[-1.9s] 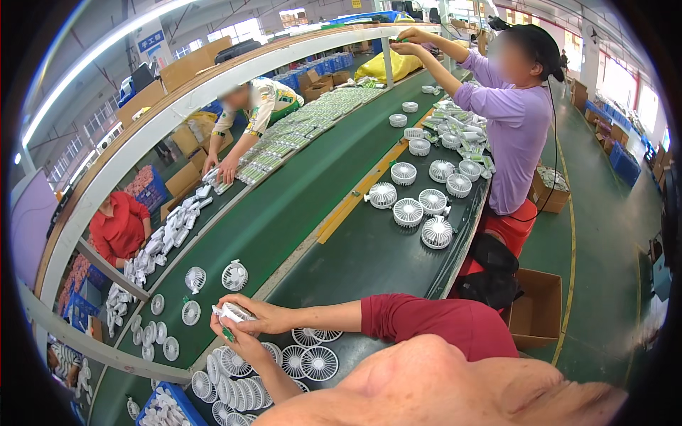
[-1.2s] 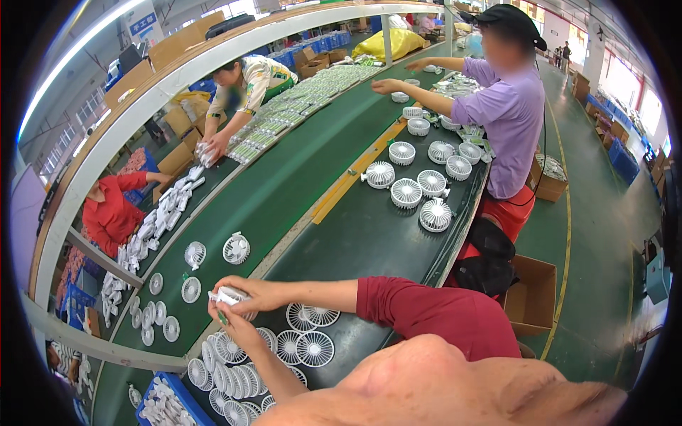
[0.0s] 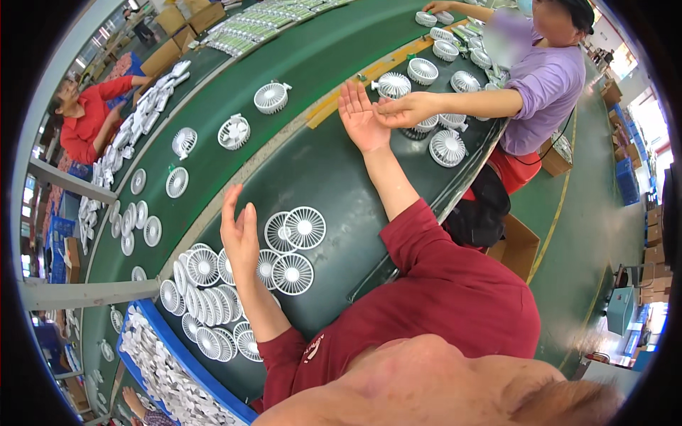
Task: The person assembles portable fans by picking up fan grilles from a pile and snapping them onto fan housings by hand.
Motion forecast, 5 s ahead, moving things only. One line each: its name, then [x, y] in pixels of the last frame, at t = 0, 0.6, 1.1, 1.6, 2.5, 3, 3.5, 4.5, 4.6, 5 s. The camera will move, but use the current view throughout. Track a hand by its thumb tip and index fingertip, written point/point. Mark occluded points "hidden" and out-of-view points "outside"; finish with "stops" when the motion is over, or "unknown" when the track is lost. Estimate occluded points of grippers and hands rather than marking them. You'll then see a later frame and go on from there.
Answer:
handful of tiny screws: hidden hidden [370, 160] [361, 177] [345, 205] [343, 212] [245, 319] [159, 414] stops
left hand: [248, 205]/[237, 186] [257, 205]/[249, 185] [303, 182]/[318, 170] [332, 173]/[343, 162] [329, 185]/[340, 180] [326, 190]/[336, 185] [296, 196]/[309, 184] outside/[144, 419] stops
right hand: [380, 98]/[359, 85] [398, 132]/[386, 121] [382, 135]/[362, 136] [352, 153]/[346, 149] [440, 118]/[440, 118] [423, 119]/[422, 119] [321, 207]/[317, 204] [283, 155]/[282, 155] stops

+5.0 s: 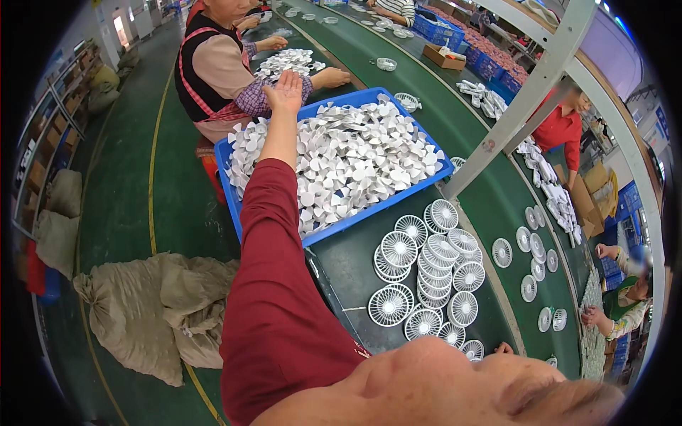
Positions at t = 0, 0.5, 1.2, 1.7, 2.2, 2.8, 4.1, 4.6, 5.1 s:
white fan housing: [556, 375] [556, 375] [556, 375] [556, 375] [556, 375] [556, 375] [539, 326] [476, 312] [476, 312]
round white fan grille: [529, 288] [529, 288] [529, 288] [529, 288] [529, 288] [529, 288] [531, 323] hidden hidden
round white fan grille: hidden hidden hidden hidden hidden [553, 291] [553, 291] [532, 268] [478, 339]
pair of white fan grilles: hidden hidden hidden [538, 241] [538, 241] [538, 241] [538, 241] [543, 262] [496, 330]
left hand: [256, 85]/[285, 71] [249, 87]/[276, 71] [276, 91]/[285, 107] [260, 74]/[283, 87] [293, 80]/[286, 76] [309, 38]/[303, 38] [512, 306]/[517, 307] [527, 266]/[534, 255] [499, 325]/[497, 325]
right hand: [501, 345]/[501, 343] [500, 347]/[500, 346] [497, 347]/[496, 346] [497, 343]/[498, 342] [491, 339]/[493, 338] [547, 367]/[554, 365] [531, 338]/[534, 318] [535, 273]/[551, 261] [507, 353]/[511, 336]

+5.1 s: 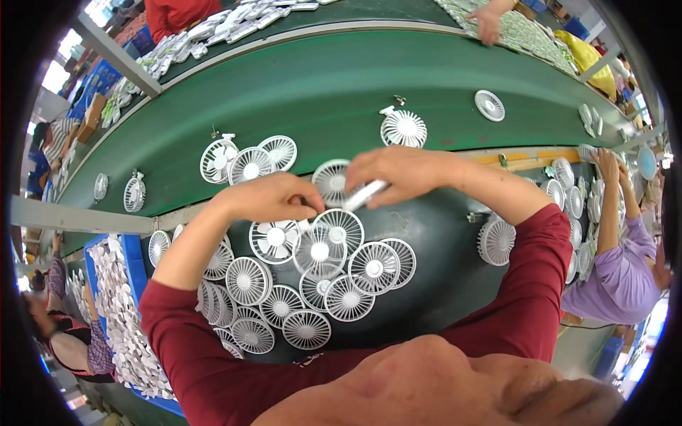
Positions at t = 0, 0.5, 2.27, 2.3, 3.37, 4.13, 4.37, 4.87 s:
white fan housing: [404, 130] [404, 130] [404, 130] [404, 130] [404, 130] [404, 130] [300, 174] [264, 168]
white fan housing: [220, 161] [220, 161] [229, 184] [236, 184] outside [421, 208] [567, 238] [567, 238]
round white fan grille: [489, 104] [482, 103] [281, 128] [284, 123] outside [420, 203] [568, 235] [568, 235]
round white fan grille: [252, 167] [274, 187] [251, 216] [251, 216] hidden hidden hidden hidden
left hand: [309, 217]/[315, 212] [315, 160]/[311, 142] [240, 157]/[253, 155] [246, 155]/[258, 153] [218, 223]/[241, 201] [303, 170]/[292, 146] [301, 162]/[299, 153] [248, 172]/[251, 157]
right hand: [374, 207]/[349, 190] [470, 114]/[477, 91] [305, 113]/[304, 110] [304, 112]/[303, 111] [257, 279]/[234, 229] [374, 148]/[401, 113] [395, 222]/[408, 182] [400, 232]/[404, 213]

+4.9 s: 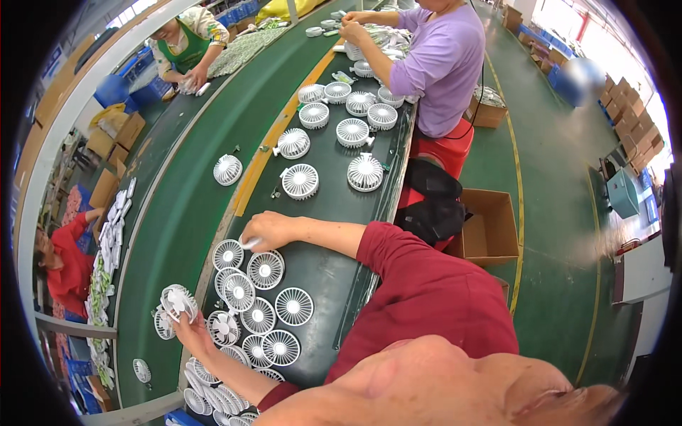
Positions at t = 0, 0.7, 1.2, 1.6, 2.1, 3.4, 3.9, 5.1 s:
white fan housing: [223, 327] [223, 327] [223, 327] [223, 327] [223, 327] [223, 327] [223, 327] [207, 297]
white fan housing: [178, 302] [208, 301] [214, 301] [208, 258] [259, 102] stops
white fan housing: [163, 323] [163, 323] [163, 323] [163, 323] [179, 287] [202, 302] [227, 221] [255, 123]
round white fan grille: [252, 243] [208, 296] [216, 298] [209, 257] [258, 101] stops
round white fan grille: [228, 255] [228, 255] [228, 255] [228, 255] [228, 255] [204, 299] [228, 220] [255, 122]
round white fan grille: [238, 292] [238, 292] [238, 292] [238, 292] [238, 292] [238, 292] [238, 292] [206, 284]
left hand: [178, 313]/[174, 306] [183, 310]/[187, 289] [199, 313]/[188, 308] [189, 282]/[172, 281] [170, 291]/[163, 292] [183, 317]/[181, 298] [196, 309]/[188, 301] [182, 306]/[186, 289]
right hand: [254, 251]/[244, 242] [215, 310]/[187, 297] [210, 307]/[187, 292] [191, 267]/[182, 250] [248, 263]/[217, 252] [208, 327]/[177, 295] [207, 236]/[204, 218] [202, 289]/[182, 280]

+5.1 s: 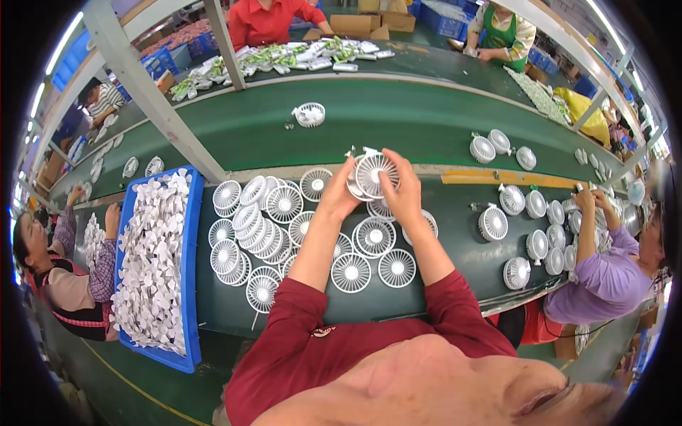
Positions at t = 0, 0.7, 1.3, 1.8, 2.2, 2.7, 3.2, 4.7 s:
white fan housing: [362, 179] [375, 166] [541, 176] stops
white fan housing: [310, 114] [310, 114] [310, 114] [362, 119] [390, 141] [492, 218] [500, 221] [519, 172]
round white fan grille: [376, 175] [378, 166] [542, 175] stops
round white fan grille: [392, 198] [392, 198] [392, 198] [389, 202] [425, 175] [408, 187] [423, 195] [520, 171]
round white fan grille: hidden hidden hidden hidden [402, 207] [402, 207] [402, 207] [377, 195]
left hand: [346, 157]/[364, 156] [361, 171]/[353, 153] [343, 125]/[334, 116] [323, 121]/[319, 117] [326, 126]/[325, 125] [345, 157]/[360, 157] [348, 161]/[357, 155] [368, 185]/[368, 173]
right hand: [382, 176]/[384, 153] [374, 177]/[366, 155] [401, 175]/[409, 153] [369, 225]/[366, 200] [392, 174]/[390, 172] [374, 174]/[379, 154] [356, 191]/[367, 156] [378, 205]/[388, 180]

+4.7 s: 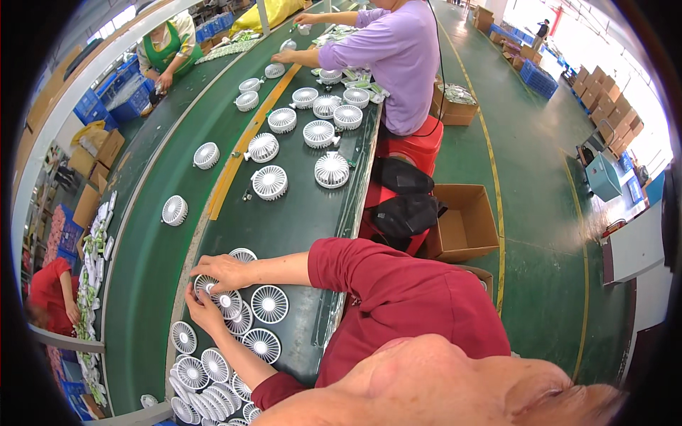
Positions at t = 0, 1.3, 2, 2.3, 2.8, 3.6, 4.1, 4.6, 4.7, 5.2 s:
white fan housing: [149, 402] [149, 402] [149, 402] [149, 402] [149, 402] [149, 402] [149, 402] [149, 402] [144, 324] [145, 313]
left hand: [198, 290]/[189, 284] [195, 291]/[187, 283] [189, 298]/[178, 291] [189, 298]/[178, 293] [191, 298]/[183, 291] [189, 300]/[185, 295] [195, 294]/[192, 290] [147, 316]/[136, 322] [147, 332]/[138, 338] [149, 317]/[148, 317]
right hand: [214, 293]/[194, 274] [207, 301]/[202, 286] [208, 305]/[187, 281] [209, 305]/[189, 281] [212, 306]/[192, 284] [213, 310]/[192, 288] [213, 296]/[192, 278] [218, 300]/[196, 283] [219, 301]/[197, 284] [209, 300]/[186, 277]

